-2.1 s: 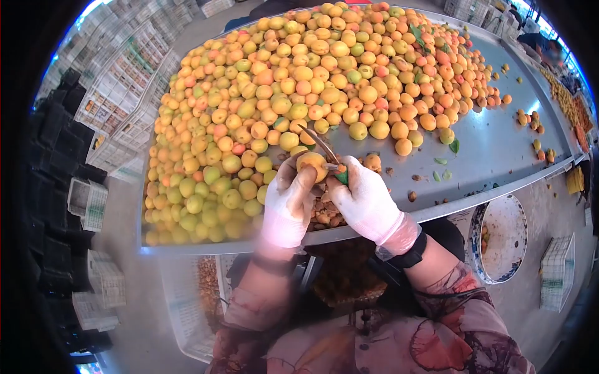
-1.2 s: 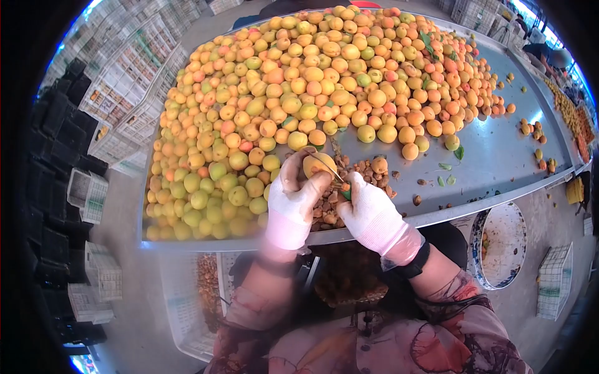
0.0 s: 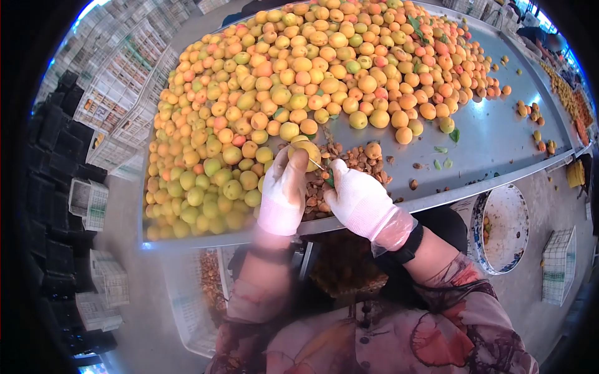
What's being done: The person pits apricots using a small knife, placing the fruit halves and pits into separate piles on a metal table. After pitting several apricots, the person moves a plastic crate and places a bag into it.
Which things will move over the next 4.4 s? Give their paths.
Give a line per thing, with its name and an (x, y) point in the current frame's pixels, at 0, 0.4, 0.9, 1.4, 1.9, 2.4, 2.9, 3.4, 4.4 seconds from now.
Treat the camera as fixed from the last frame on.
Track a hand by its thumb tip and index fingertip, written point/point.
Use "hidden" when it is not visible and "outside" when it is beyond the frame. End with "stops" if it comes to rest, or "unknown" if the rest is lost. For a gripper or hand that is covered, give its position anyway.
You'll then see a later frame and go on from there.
small curved knife with green handle: (323, 170) (321, 170) (326, 173) (333, 140) (315, 179) (313, 203) (335, 160) (339, 157) (373, 138)
yellow apricot: (304, 156) (291, 149) (287, 155) (321, 172) (319, 182) (318, 191) (316, 201) (324, 197) (326, 173)
left hand: (311, 168)/(305, 151) (296, 154)/(295, 139) (263, 149)/(281, 145) (316, 159)/(319, 158) (332, 182)/(320, 168) (321, 182)/(333, 184) (298, 178)/(326, 194) (323, 196)/(318, 167) (329, 181)/(321, 158)
right hand: (328, 190)/(337, 177) (328, 189)/(338, 176) (342, 191)/(347, 182) (323, 155)/(333, 153) (314, 191)/(330, 184) (315, 214)/(329, 202) (314, 178)/(316, 177) (324, 169)/(335, 173) (356, 155)/(350, 151)

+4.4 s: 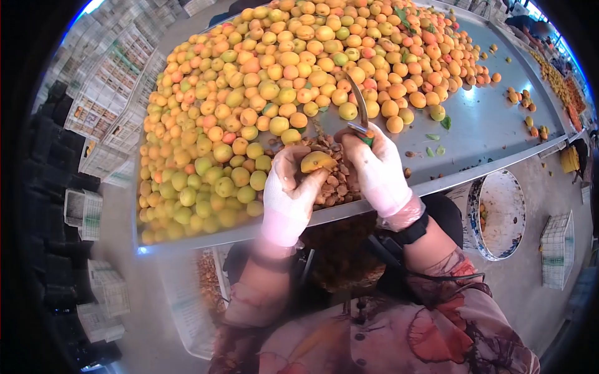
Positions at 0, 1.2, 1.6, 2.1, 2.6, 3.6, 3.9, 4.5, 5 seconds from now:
small curved knife with green handle: (363, 125) (336, 161) (330, 161) (327, 159) (318, 161) (391, 113) (377, 125) stops
yellow apricot: (317, 163) (317, 164) (314, 166) (316, 165) (296, 163) (332, 187) stops
left hand: (321, 171)/(312, 148) (318, 167)/(320, 145) (312, 176)/(323, 159) (316, 179)/(318, 155) (305, 163)/(299, 151) (332, 181)/(334, 166) (328, 168)/(332, 173) (327, 173)/(327, 172) (315, 166)/(325, 173)
right hand: (347, 142)/(340, 140) (335, 179)/(333, 173) (328, 180)/(330, 172) (325, 182)/(318, 181) (316, 178)/(308, 171) (365, 121)/(351, 119) (341, 144)/(346, 131) (359, 131)/(351, 131) (356, 134)/(349, 133)

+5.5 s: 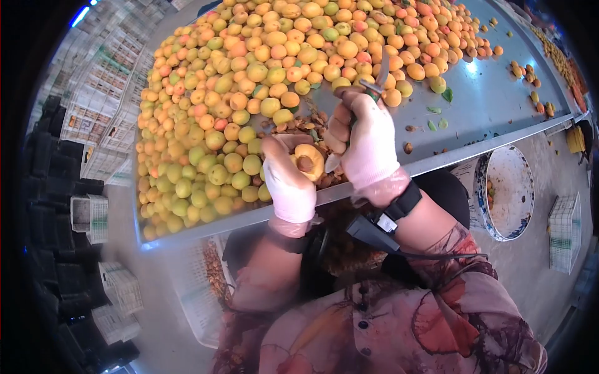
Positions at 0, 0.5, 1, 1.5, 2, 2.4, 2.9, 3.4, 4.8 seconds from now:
small curved knife with green handle: (376, 86) (308, 147) (369, 77) (372, 64) (329, 119) (320, 132) (314, 141) (306, 140) (301, 148)
yellow apricot: (307, 163) (300, 172) (352, 248) hidden hidden hidden hidden hidden hidden
orange apricot: (388, 81) (388, 81) (388, 81) (360, 81) (286, 130) (283, 127) (279, 128) (282, 129) (271, 127)
left hand: (297, 143)/(303, 141) (257, 140)/(302, 138) (363, 227)/(367, 214) (328, 153)/(338, 151) (291, 145)/(284, 113) (290, 145)/(281, 115) (282, 137)/(273, 113) (277, 133)/(276, 113) (250, 126)/(291, 123)
right hand: (346, 100)/(338, 101) (300, 164)/(302, 153) (362, 90)/(367, 80) (364, 94)/(367, 72) (320, 145)/(319, 122) (320, 152)/(326, 141) (319, 161)/(328, 148) (315, 164)/(326, 151) (308, 165)/(318, 151)

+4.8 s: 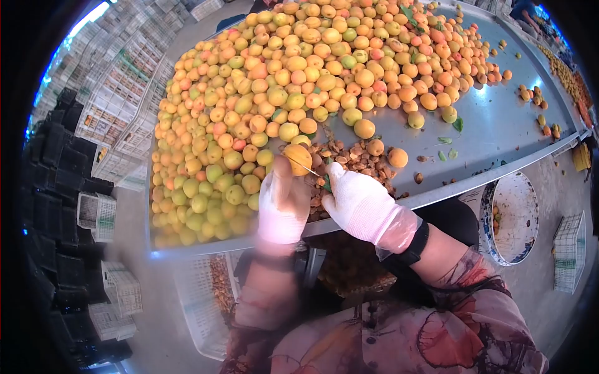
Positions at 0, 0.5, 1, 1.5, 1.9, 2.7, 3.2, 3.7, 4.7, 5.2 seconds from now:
small curved knife with green handle: (319, 177) (335, 161) (333, 166) (329, 159) (361, 133) (316, 183) (352, 143) (368, 145) (395, 116) (387, 120)
orange apricot: (297, 160) (286, 160) (313, 165) (315, 167) (319, 163) (326, 181) (330, 190) (351, 184) (345, 195) (342, 191)
left hand: (276, 157)/(312, 154) (270, 160)/(281, 142) (313, 174)/(314, 152) (317, 173)/(312, 152) (316, 169)/(316, 149) (327, 188)/(311, 168) (340, 199)/(328, 170) (329, 197)/(343, 193) (342, 205)/(336, 177) (330, 177)/(334, 178)
right hand: (326, 194)/(335, 181) (336, 182)/(342, 172) (335, 185)/(345, 173) (330, 188)/(335, 191) (343, 160)/(339, 152) (315, 196)/(330, 179) (334, 153)/(331, 156) (353, 163)/(350, 161) (378, 117)/(365, 144) (370, 123)/(363, 137)

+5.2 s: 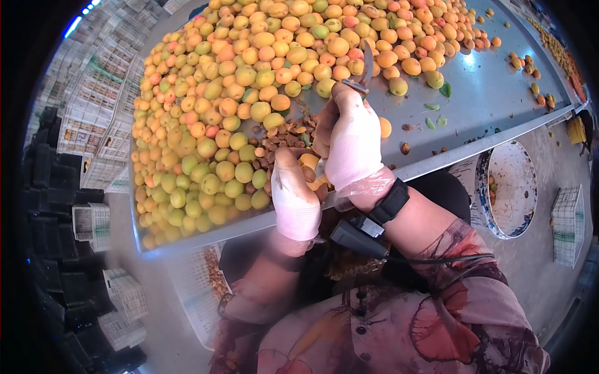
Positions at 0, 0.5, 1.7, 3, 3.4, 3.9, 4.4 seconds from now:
small curved knife with green handle: (359, 85) (362, 83) (360, 99) (340, 99) (335, 131) (313, 151) (294, 167)
orange apricot: (311, 171) (307, 164) (305, 161) (288, 172) hidden hidden hidden
left hand: (299, 155)/(306, 156) (275, 148)/(305, 149) (292, 161)/(294, 143) (240, 147)/(297, 162) (359, 249)/(356, 234) (203, 302)/(203, 277) (235, 373)/(237, 373)
right hand: (340, 90)/(333, 107) (343, 86)/(334, 106) (346, 97)/(338, 112) (323, 119)/(318, 126) (324, 139)/(322, 135) (306, 166)/(302, 157) (293, 180)/(289, 160)

